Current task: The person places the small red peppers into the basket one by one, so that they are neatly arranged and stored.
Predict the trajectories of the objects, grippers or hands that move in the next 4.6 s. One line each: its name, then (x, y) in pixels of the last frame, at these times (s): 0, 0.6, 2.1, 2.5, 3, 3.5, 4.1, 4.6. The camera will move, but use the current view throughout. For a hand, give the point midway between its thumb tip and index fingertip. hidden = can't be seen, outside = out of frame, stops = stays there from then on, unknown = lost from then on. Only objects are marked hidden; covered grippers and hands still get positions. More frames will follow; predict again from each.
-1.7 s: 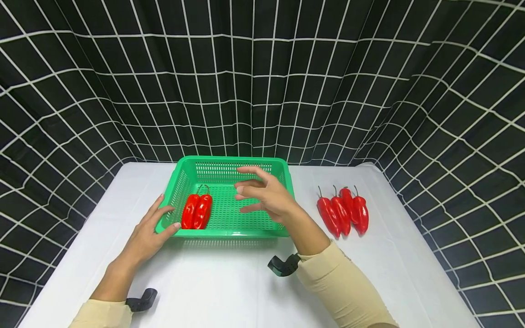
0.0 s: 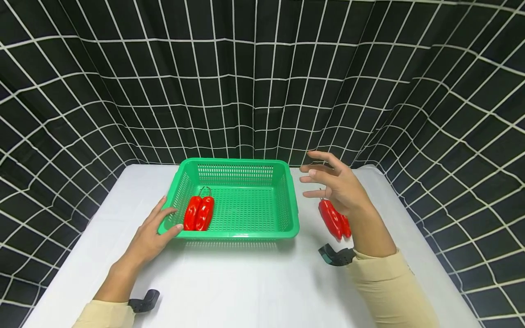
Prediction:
right hand: (314, 161) (347, 163) (384, 179) (382, 184) (375, 194) (368, 200) (365, 204) (372, 207)

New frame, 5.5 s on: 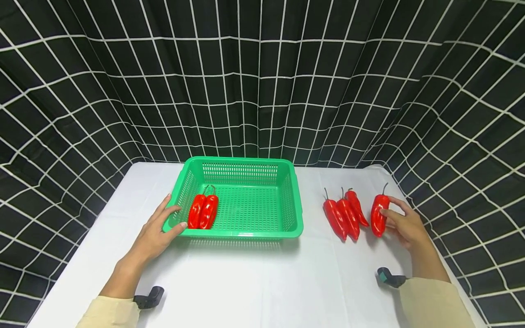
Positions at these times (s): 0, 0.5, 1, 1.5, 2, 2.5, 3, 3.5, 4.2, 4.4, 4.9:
red pepper: (379, 215) (378, 215) (376, 214) (372, 214) (364, 213) (350, 212) (329, 209) (309, 202) (278, 196) (269, 195) (252, 196)
right hand: (388, 201) (389, 201) (387, 200) (384, 197) (378, 195) (365, 193) (344, 189) (324, 185) (290, 179) (279, 180) (262, 182)

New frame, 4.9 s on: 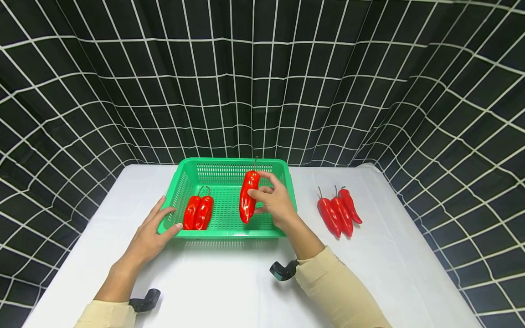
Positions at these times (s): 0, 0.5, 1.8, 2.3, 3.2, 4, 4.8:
red pepper: (248, 196) (237, 199) (221, 209) stops
right hand: (257, 182) (245, 186) (227, 198) (228, 204) (227, 199) (241, 192) (263, 189)

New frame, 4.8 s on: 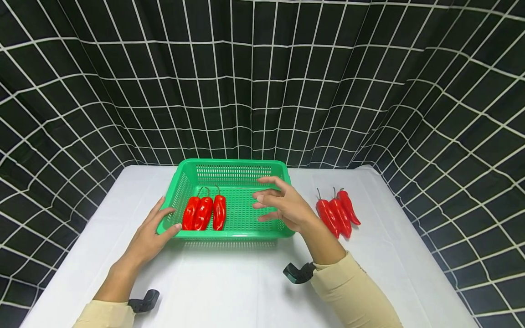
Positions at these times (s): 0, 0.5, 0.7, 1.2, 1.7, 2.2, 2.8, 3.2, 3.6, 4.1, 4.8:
right hand: (263, 189) (275, 194) (280, 196) (301, 197) (328, 189) (360, 176) (372, 172) (373, 174) (368, 181) (361, 187) (351, 193)

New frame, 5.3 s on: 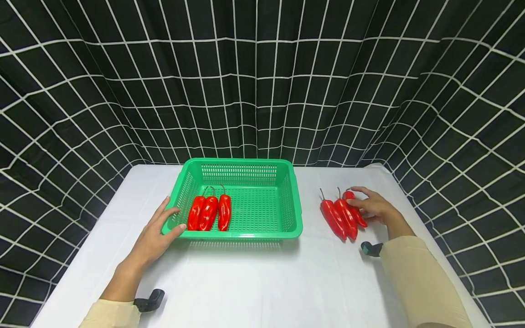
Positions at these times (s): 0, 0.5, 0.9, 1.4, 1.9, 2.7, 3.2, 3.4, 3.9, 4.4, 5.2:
red pepper: (355, 209) (359, 211) (363, 213) (369, 214) (374, 216) (376, 224) (373, 223) (366, 221) (350, 219) (334, 218) (291, 203)
right hand: (356, 196) (361, 198) (366, 201) (375, 200) (384, 200) (388, 207) (387, 204) (381, 201) (364, 198) (345, 196) (301, 184)

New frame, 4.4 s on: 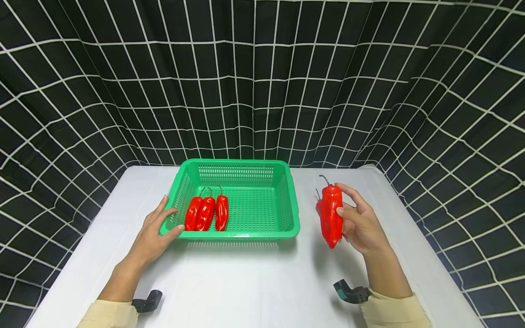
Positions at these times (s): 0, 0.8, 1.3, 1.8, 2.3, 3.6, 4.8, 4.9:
red pepper: (331, 215) (291, 202) (269, 200) (259, 200) (252, 203) (240, 211) (234, 214) (234, 214)
right hand: (341, 195) (299, 183) (278, 182) (267, 185) (259, 189) (243, 201) stops

